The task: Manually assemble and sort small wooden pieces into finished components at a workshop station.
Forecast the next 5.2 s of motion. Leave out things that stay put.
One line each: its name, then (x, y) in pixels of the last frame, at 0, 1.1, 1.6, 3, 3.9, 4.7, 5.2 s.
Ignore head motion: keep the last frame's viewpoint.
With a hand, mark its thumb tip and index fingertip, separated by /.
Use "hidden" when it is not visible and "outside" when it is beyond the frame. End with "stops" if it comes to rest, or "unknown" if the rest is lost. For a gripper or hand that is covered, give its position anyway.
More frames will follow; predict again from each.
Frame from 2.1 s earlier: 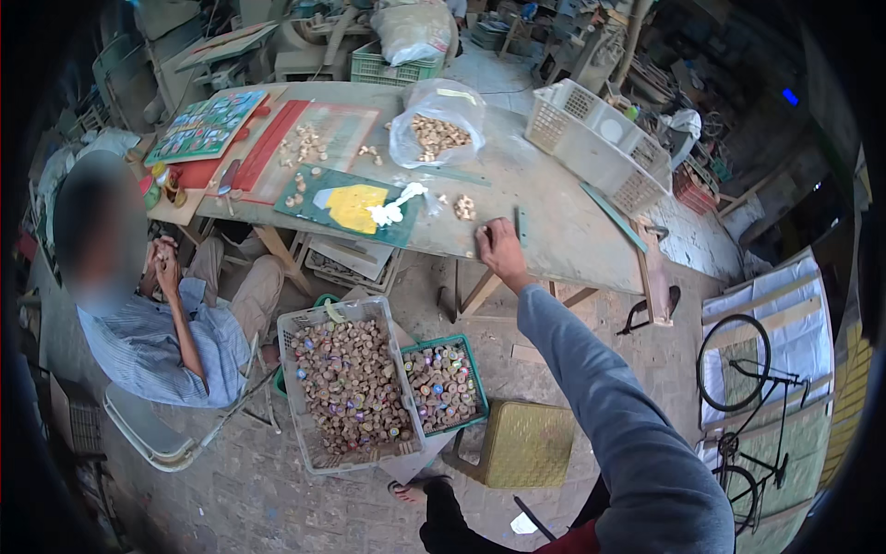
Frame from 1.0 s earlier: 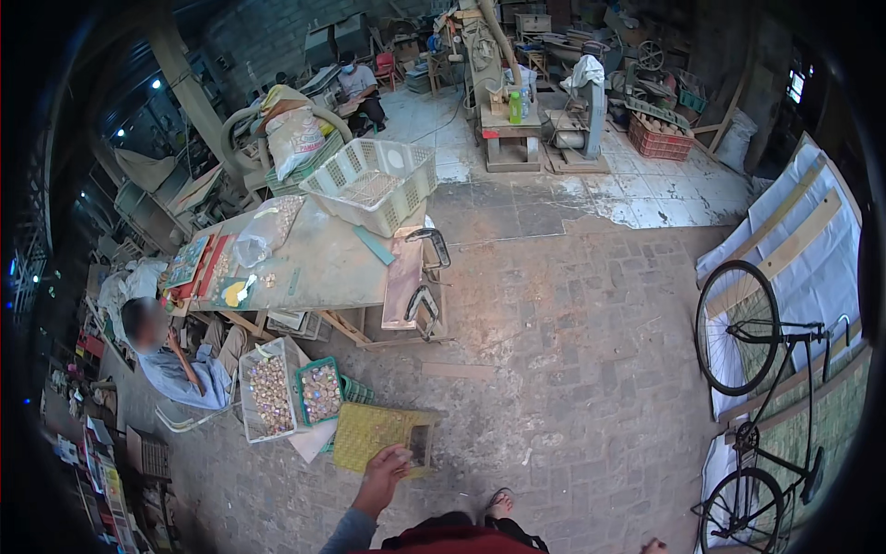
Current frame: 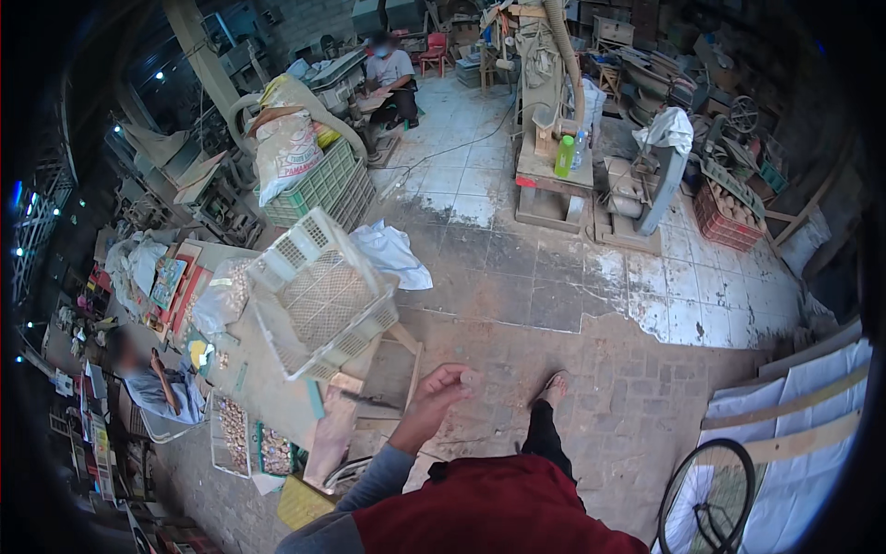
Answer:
round wooden disc with hole: (469, 378) (487, 98) (425, 63) hidden (373, 97) stops
left hand: (463, 386)/(468, 367) (486, 122)/(484, 121) (424, 78)/(421, 78) (376, 103)/(373, 105) stops
right hand: (602, 516)/(601, 521) (603, 311)/(609, 312) (519, 131)/(521, 132) (451, 112)/(454, 113) stops

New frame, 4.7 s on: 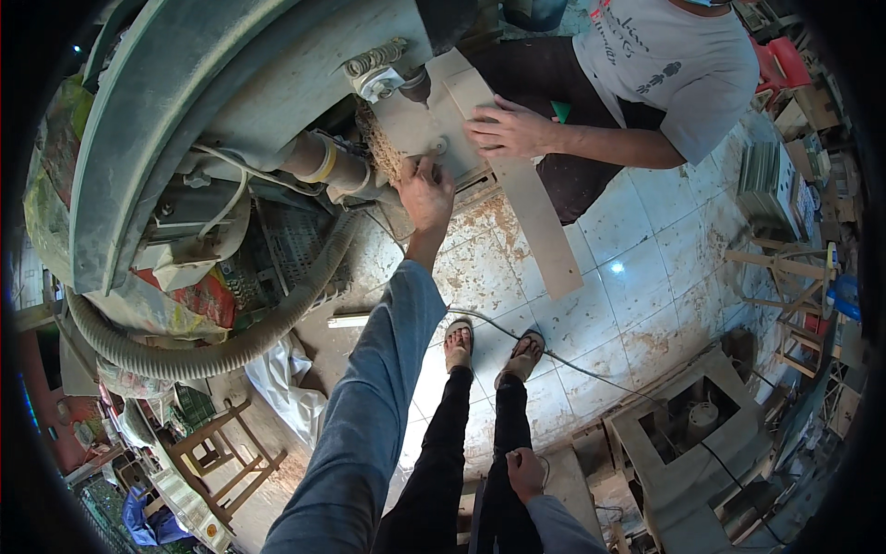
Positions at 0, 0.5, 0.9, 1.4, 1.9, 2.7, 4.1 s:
long flat wooden strip: (518, 177) (518, 177) (518, 177) (518, 177) (515, 187) (517, 233) (520, 236)
left hand: (442, 167)/(433, 152) (442, 161)/(430, 143) (444, 154)/(431, 142) (489, 201)/(489, 200) (517, 241)/(511, 220) (498, 295)/(497, 271) (501, 301)/(499, 277)

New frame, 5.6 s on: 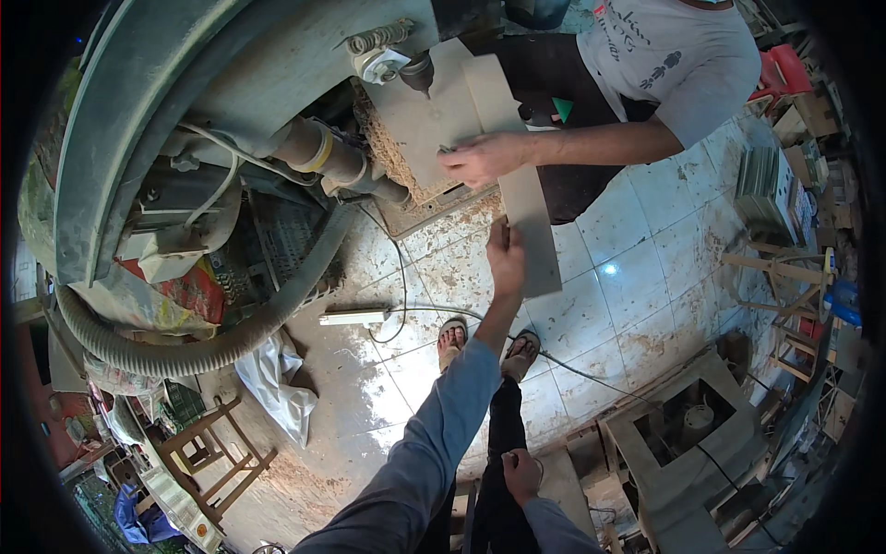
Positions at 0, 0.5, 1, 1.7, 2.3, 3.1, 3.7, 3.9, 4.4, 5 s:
round wooden disc with hole: (446, 151) (446, 151) (446, 187) outside hidden outside outside outside outside (162, 531)
small wooden peg: hidden hidden hidden (343, 543) hidden outside outside outside outside (165, 525)
long flat wooden strip: (518, 173) (507, 149) (507, 149) (507, 149) (507, 149) hidden hidden hidden hidden hidden
left hand: (519, 229)/(517, 217) (460, 198)/(466, 188) (441, 194)/(439, 176) (306, 521)/(289, 483) outside outside outside outside outside (167, 528)/(167, 526)
right hand: (506, 456)/(514, 454) (510, 454)/(517, 454) (516, 451)/(523, 450) outside/(340, 544) unknown

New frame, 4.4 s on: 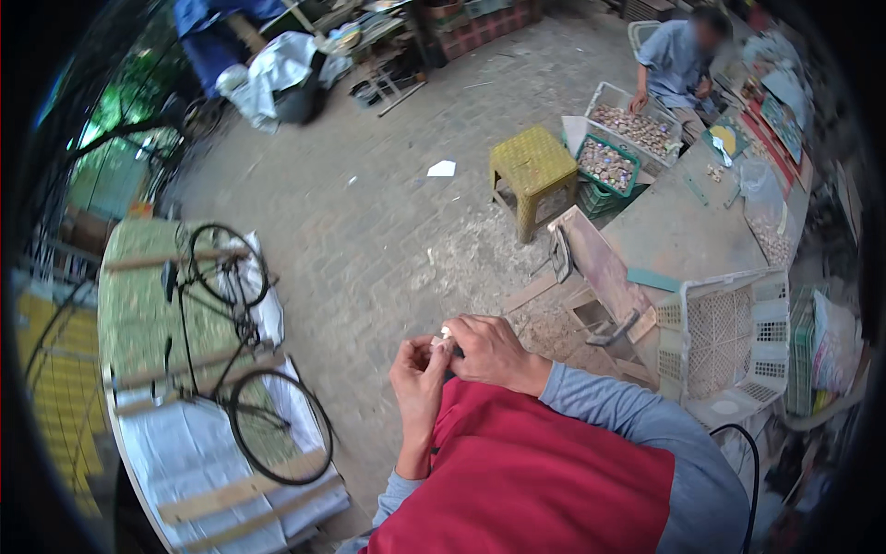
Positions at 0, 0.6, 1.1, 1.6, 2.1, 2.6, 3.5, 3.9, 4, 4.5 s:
round wooden disc with hole: (442, 345) (439, 109) (546, 75) (584, 80) (591, 106) (580, 110) hidden hidden hidden hidden
small wooden peg: (446, 332) (447, 99) (554, 73) (591, 76) (597, 102) (588, 105) hidden hidden hidden hidden
small wooden peg: hidden hidden hidden hidden hidden hidden hidden hidden (716, 184) (678, 152)
left hand: (440, 344)/(437, 341) (441, 105)/(441, 104) (547, 75)/(547, 74) (588, 77)/(591, 80) (590, 101)/(597, 102) (582, 103)/(586, 107) (592, 118)/(586, 124) (581, 132)/(577, 134) (580, 133)/(577, 135) (592, 161)/(593, 162)
right hand: (445, 346)/(453, 332) (440, 106)/(453, 93) (546, 75)/(560, 68) (586, 77)/(595, 74) (593, 104)/(602, 98) (581, 105)/(590, 103) (627, 158)/(627, 161) (711, 174)/(716, 179) (713, 186)/(720, 190) (674, 151)/(679, 153)

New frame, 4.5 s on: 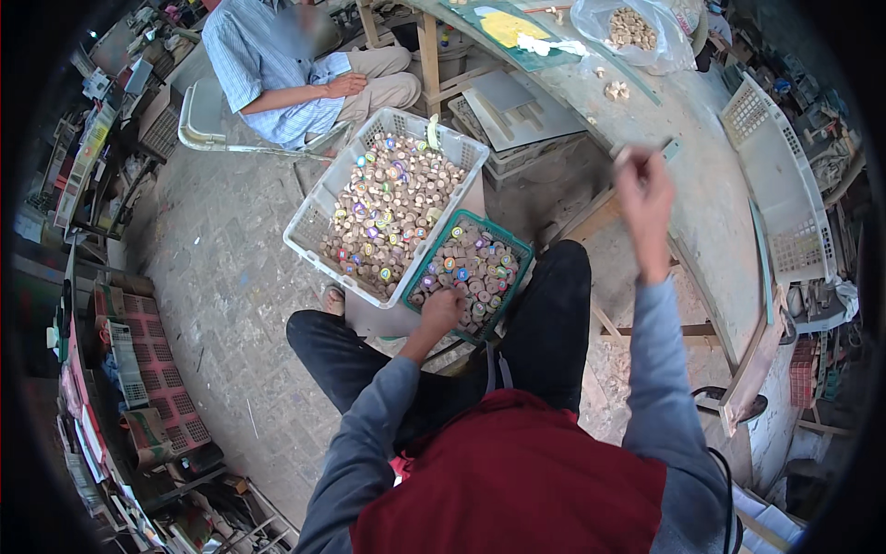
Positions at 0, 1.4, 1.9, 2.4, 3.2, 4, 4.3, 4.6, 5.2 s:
round wooden disc with hole: hidden (422, 342) (423, 330) (409, 268) (418, 290) (410, 300) (404, 295) (415, 303) (418, 317)
small wooden peg: (623, 157) (551, 56) (568, 58) (477, 234) (437, 289) (434, 304) (420, 290) (419, 283) (421, 295)
left hand: (463, 303)/(461, 300) (439, 342)/(434, 327) (418, 331)/(419, 312) (379, 281)/(396, 241) (397, 303)/(404, 260) (421, 326)/(404, 283) (403, 314)/(391, 283) (410, 312)/(396, 289) (429, 327)/(406, 305)
right hand: (622, 165)/(625, 155) (553, 55)/(555, 53) (577, 58)/(572, 53) (496, 243)/(477, 206) (453, 304)/(440, 272) (448, 318)/(432, 289) (440, 313)/(420, 274) (431, 313)/(412, 265) (424, 315)/(414, 272)

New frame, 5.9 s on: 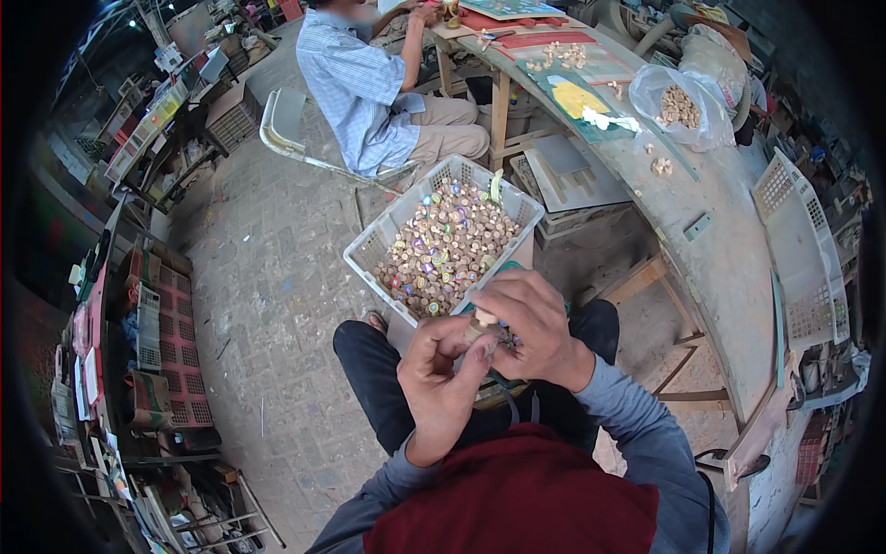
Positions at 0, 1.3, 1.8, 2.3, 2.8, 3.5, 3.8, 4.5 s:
round wooden disc with hole: hidden hidden hidden hidden hidden (496, 369) (495, 364) (484, 301)
small wooden peg: hidden hidden hidden hidden (650, 147) (607, 129) (618, 124) (560, 271)
left hand: (484, 344)/(471, 322) (422, 290)/(413, 285) (465, 328)/(461, 322) (503, 341)/(504, 328) (507, 339)/(504, 332) (497, 370)/(503, 363) (494, 363)/(500, 354) (459, 303)/(479, 277)
right hand: (479, 336)/(481, 296) (566, 285)/(579, 254) (661, 170)/(659, 166) (664, 169)/(665, 158) (650, 153)/(653, 145) (612, 132)/(612, 126) (617, 129)/(619, 124) (571, 281)/(564, 253)

